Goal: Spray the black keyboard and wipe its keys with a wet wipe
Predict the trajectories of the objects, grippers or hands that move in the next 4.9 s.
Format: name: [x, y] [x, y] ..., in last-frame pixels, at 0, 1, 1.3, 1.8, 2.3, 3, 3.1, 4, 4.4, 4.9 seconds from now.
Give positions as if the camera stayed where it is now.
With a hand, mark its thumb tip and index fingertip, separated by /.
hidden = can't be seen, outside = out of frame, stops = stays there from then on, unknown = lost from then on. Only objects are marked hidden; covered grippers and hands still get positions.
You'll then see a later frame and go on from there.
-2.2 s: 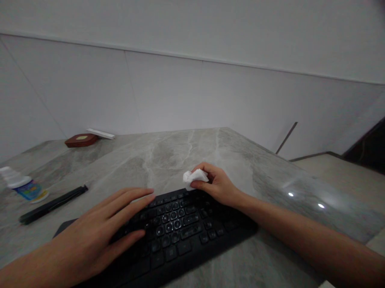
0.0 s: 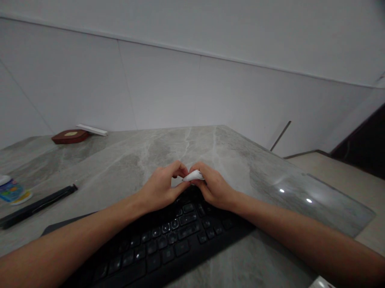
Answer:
white wet wipe: [192, 176] [193, 192] [194, 198] [192, 189] [197, 185] [197, 180] [194, 186] [195, 181] [195, 183] [192, 187]
left hand: [188, 182]/[188, 177] [182, 186]/[180, 194] [181, 186]/[180, 193] [182, 186]/[179, 194] [181, 185]/[179, 193] [179, 189]/[193, 192] [178, 189]/[193, 193] [178, 189]/[192, 193] [178, 189]/[191, 194] [175, 187]/[186, 193]
right hand: [194, 180]/[191, 177] [203, 194]/[193, 197] [205, 201]/[196, 203] [200, 190]/[191, 190] [203, 187]/[198, 189] [200, 184]/[196, 186] [199, 187]/[196, 188] [199, 184]/[197, 186] [200, 187]/[197, 189] [199, 188]/[191, 190]

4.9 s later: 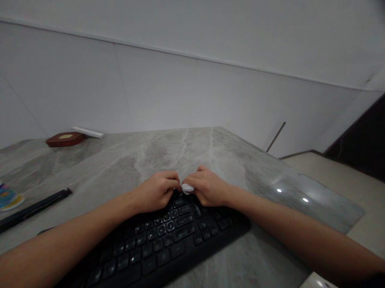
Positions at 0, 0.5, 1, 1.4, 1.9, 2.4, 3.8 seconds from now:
white wet wipe: [188, 189] [191, 175] [197, 180] [201, 182] [193, 181] [203, 182] [188, 191]
right hand: [195, 190]/[188, 191] [198, 179]/[193, 180] [201, 182]/[198, 184] [204, 185]/[206, 188] [200, 186]/[196, 187] [209, 185]/[211, 186] [198, 194]/[190, 193]

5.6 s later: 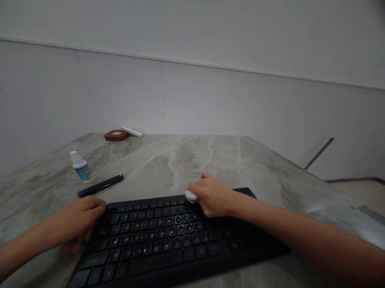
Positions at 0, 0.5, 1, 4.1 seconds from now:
white wet wipe: [191, 196] [110, 207] [132, 206] [274, 181]
black keyboard: [177, 234] [176, 238] [176, 237] [215, 219]
left hand: [105, 209]/[100, 220] [104, 221]/[99, 225] [111, 215]/[97, 226] unknown
right hand: [200, 201]/[195, 199] [121, 214]/[117, 205] [143, 211]/[138, 207] [267, 181]/[272, 192]

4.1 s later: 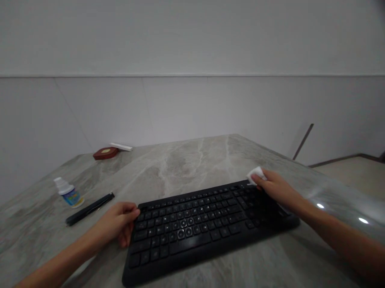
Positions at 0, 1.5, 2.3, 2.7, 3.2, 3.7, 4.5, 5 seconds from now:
white wet wipe: [256, 175] [139, 209] [124, 198] [139, 209] [140, 212] [139, 211] [137, 206] [137, 210]
black keyboard: [208, 222] [216, 212] stops
right hand: [251, 176]/[256, 186] [156, 284]/[150, 265] stops

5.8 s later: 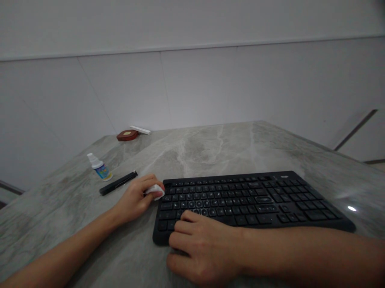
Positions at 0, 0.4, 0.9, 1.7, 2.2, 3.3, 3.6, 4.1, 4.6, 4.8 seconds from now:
white wet wipe: [155, 191] [156, 190] [158, 183] [163, 184] [161, 184] [156, 190] [158, 190] [164, 192] [166, 185] [165, 183]
left hand: [161, 189]/[164, 191] [161, 188]/[163, 191] [163, 183]/[163, 179] [158, 185]/[167, 183] [156, 184]/[166, 182] [156, 188]/[162, 190] [156, 190]/[164, 189] [157, 190]/[170, 190] [162, 185]/[171, 183] [163, 183]/[170, 179]

